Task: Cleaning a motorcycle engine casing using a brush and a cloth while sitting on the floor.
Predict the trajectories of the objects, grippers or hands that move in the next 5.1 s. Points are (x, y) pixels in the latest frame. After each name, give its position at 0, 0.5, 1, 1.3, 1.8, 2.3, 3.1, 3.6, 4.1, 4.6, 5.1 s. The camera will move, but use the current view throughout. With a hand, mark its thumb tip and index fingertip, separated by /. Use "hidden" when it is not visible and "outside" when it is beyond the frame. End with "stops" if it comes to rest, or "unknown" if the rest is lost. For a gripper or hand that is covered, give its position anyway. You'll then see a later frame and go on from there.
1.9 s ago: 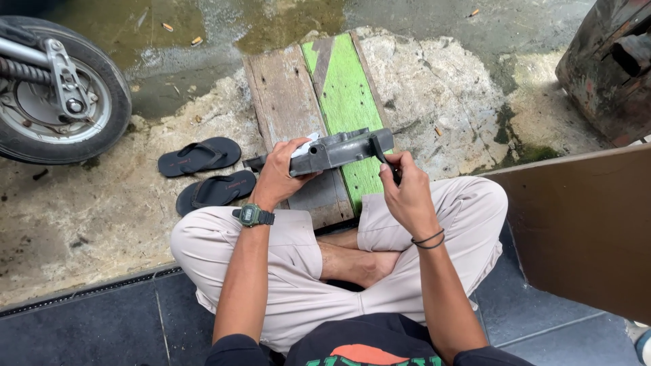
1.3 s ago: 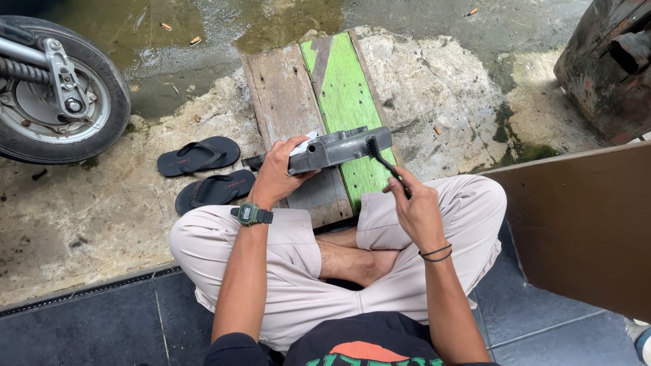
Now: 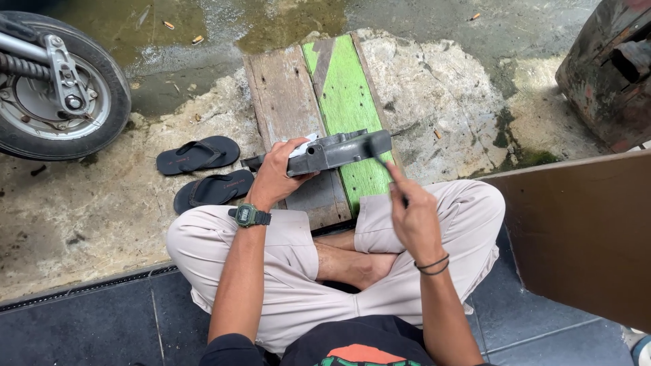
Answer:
black cleaning brush: (384, 165) (394, 152) (371, 152) (366, 152) (364, 147) (368, 148) (364, 150) (351, 150) (385, 157) (361, 178) (350, 174)
left hand: (315, 175)/(309, 143) (315, 175)/(308, 143) (314, 174)/(309, 140) (314, 174)/(310, 140) (321, 176)/(309, 141) (320, 174)/(309, 141) (314, 167)/(309, 141) (312, 156)/(306, 137) (313, 162)/(308, 135) (317, 160)/(307, 141) (316, 166)/(309, 140)
right hand: (392, 186)/(385, 163) (404, 169)/(398, 149) (361, 146)/(371, 156) (353, 152)/(370, 150) (354, 147)/(371, 145) (356, 146)/(373, 145) (352, 146)/(374, 148) (354, 151)/(362, 148) (396, 167)/(390, 163) (367, 190)/(364, 175) (359, 189)/(351, 179)

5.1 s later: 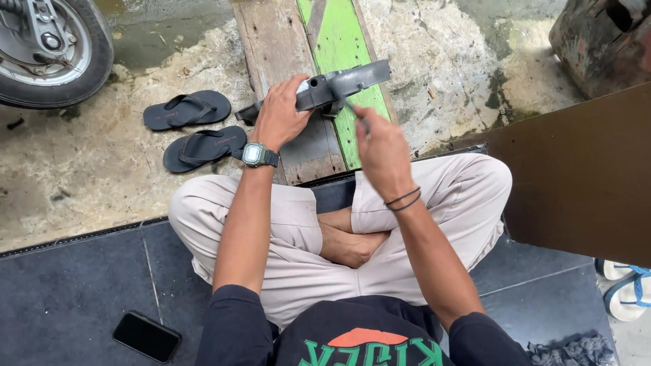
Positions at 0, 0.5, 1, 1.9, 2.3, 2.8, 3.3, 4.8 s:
gray metal engine casing: (330, 89) (328, 89) (328, 89) (328, 90) (327, 88) (326, 90) (327, 89) (339, 113)
black cleaning brush: (351, 107) (366, 96) (363, 98) (368, 93) (350, 105) (365, 98) (369, 95) (409, 105)
white cloth: (302, 86) (301, 88) (302, 88) (300, 89) (301, 89) (300, 89) (301, 89) (315, 109)
left hand: (314, 107)/(307, 80) (318, 109)/(310, 79) (318, 109)/(309, 79) (318, 110)/(309, 78) (317, 110)/(310, 78) (317, 110)/(309, 79) (316, 111)/(308, 80) (326, 127)/(324, 100)
right hand: (359, 122)/(352, 113) (376, 109)/(370, 101) (373, 112)/(367, 105) (375, 107)/(373, 97) (358, 118)/(353, 109) (372, 112)/(368, 103) (375, 109)/(374, 100) (411, 126)/(408, 112)

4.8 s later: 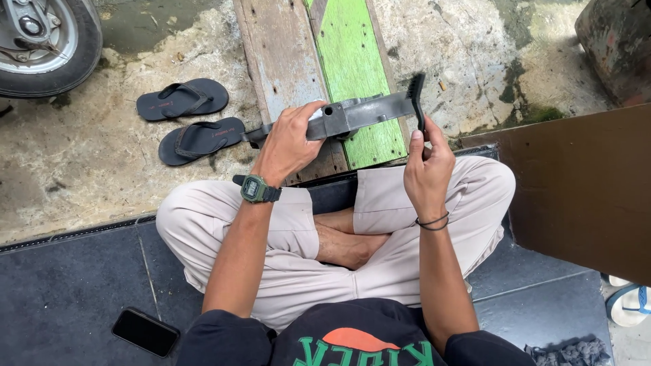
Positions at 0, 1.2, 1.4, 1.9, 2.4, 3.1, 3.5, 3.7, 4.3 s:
black cleaning brush: (419, 113) (383, 137) (370, 144) (371, 144) (406, 116) (427, 110) (411, 118) stops
white cloth: (316, 113) (320, 120) (320, 119) (322, 124) (329, 112) (322, 118) (321, 119) (318, 120) (302, 127)
left hand: (328, 133)/(326, 103) (330, 145)/(334, 110) (331, 143)/(333, 109) (349, 147)/(340, 109) (350, 147)/(341, 112) (349, 143)/(340, 104) (349, 147)/(334, 104) (346, 160)/(329, 108) (321, 171)/(307, 112)
right hand: (421, 136)/(418, 120) (398, 159)/(387, 136) (386, 170)/(375, 148) (387, 167)/(377, 145) (411, 108)/(418, 119) (438, 107)/(425, 121) (397, 121)/(390, 117) (387, 114)/(385, 116) (389, 113)/(384, 124)

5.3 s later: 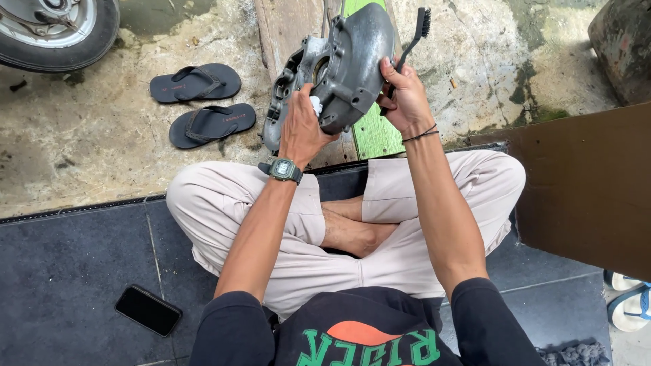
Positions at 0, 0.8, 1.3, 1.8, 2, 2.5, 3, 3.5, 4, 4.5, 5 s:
gray metal engine casing: (334, 73) (344, 98) (333, 102) (345, 95) (349, 91) (392, 60) (410, 52) (394, 61) (343, 84) (335, 80) (338, 78)
black cleaning brush: (405, 53) (427, 85) (415, 86) (433, 77) (438, 75) (487, 70) (445, 127) (431, 112) (418, 100) (406, 99) (413, 101)
white cloth: (315, 105) (342, 118) (338, 131) (342, 131) (343, 126) (309, 62) (327, 94) (324, 86) hidden hidden hidden
left hand: (338, 132)/(311, 86) (365, 148)/(341, 101) (345, 157)/(338, 111) (346, 154)/(347, 106) (341, 151)/(349, 98) (299, 72)/(293, 67) (321, 98)/(315, 82) (355, 120)/(342, 83) (332, 126)/(323, 112) (334, 131)/(329, 122) (331, 128)/(329, 118)
right hand: (381, 58)/(389, 65) (411, 90)/(408, 97) (399, 89)/(400, 95) (403, 97)/(410, 102) (408, 95)/(413, 103) (462, 88)/(454, 79) (473, 81)/(456, 80) (456, 89)/(443, 88) (394, 101)/(387, 105) (381, 101)/(375, 106) (389, 101)/(383, 104)

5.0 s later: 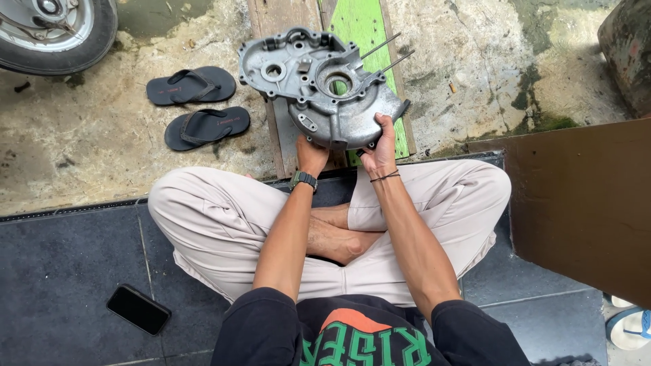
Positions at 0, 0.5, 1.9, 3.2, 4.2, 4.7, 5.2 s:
gray metal engine casing: (324, 86) (358, 68) (357, 79) (327, 89) (318, 70) stops
black cleaning brush: (401, 111) (439, 108) (430, 119) (400, 118) (391, 102) (361, 94) (357, 101)
white cloth: (315, 93) (315, 93) (315, 93) (315, 93) (315, 93) (340, 118) (344, 128)
left hand: (321, 135)/(320, 125) (321, 125)/(319, 117) (335, 137)/(318, 119) (294, 130)/(308, 124) (288, 77)/(297, 86) (281, 65)/(292, 77) (278, 71)/(291, 81)
right hand: (376, 111)/(372, 113) (418, 103)/(405, 104) (404, 109)/(398, 113) (371, 111)/(367, 119) (366, 113)/(371, 108) (343, 106)/(353, 85) (341, 117)/(350, 101)

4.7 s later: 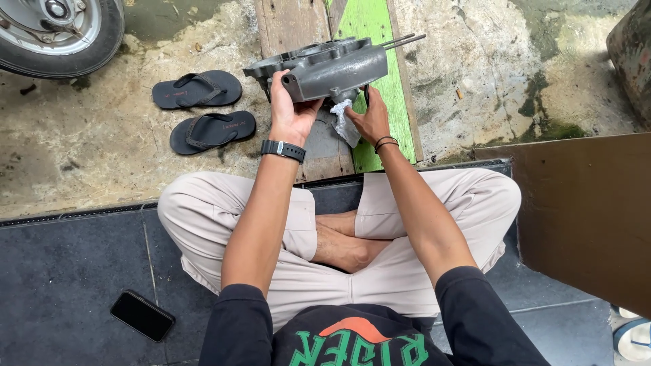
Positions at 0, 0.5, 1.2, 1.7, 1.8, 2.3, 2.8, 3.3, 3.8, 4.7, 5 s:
gray metal engine casing: (321, 69) (319, 74) (321, 83) (321, 95) (322, 94) (320, 96) (322, 97) (322, 97) (322, 98) (318, 93) (320, 91)
black cleaning brush: (366, 97) (362, 104) (363, 124) (360, 143) (361, 143) hidden hidden hidden hidden (364, 138) (363, 126)
white cloth: (345, 121) (348, 131) (331, 167) stops
left hand: (286, 68)/(297, 79) (283, 73)/(296, 83) (290, 88)/(300, 95) (301, 107)/(307, 110) (303, 107)/(308, 109) (303, 112)/(306, 112) (305, 117)/(309, 117) (306, 115)/(310, 117) (307, 112)/(310, 115) (290, 104)/(300, 106) (280, 90)/(297, 99)
right hand: (347, 108)/(358, 87) (345, 119)/(354, 103) (337, 135)/(348, 126) (343, 143)/(344, 132) (345, 144)/(346, 134) (349, 148)/(348, 136) (345, 150)/(345, 142) (341, 152)/(345, 149) (346, 152)/(347, 149) (357, 139)/(361, 132) (348, 134)/(351, 124)

